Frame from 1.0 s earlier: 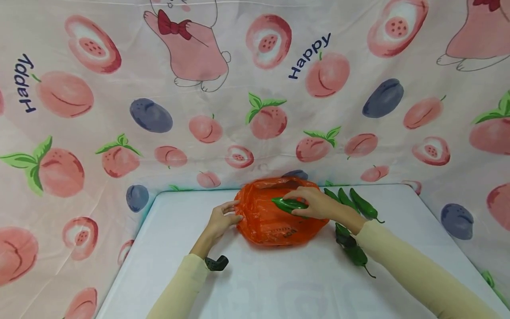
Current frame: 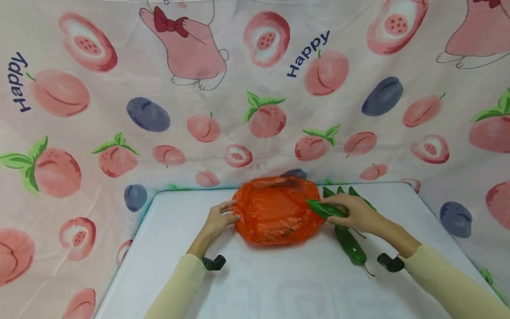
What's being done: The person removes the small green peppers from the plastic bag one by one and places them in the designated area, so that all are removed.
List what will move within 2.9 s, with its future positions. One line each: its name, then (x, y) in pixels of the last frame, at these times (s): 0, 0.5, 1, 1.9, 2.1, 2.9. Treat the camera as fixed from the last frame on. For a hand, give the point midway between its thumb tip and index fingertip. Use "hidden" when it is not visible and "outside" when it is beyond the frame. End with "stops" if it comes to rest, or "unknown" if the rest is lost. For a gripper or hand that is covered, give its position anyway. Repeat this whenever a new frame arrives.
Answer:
small green pepper: (328, 211) (346, 218) (362, 228) (371, 239) stops
right hand: (325, 213) (343, 218) (358, 223) (368, 234) stops

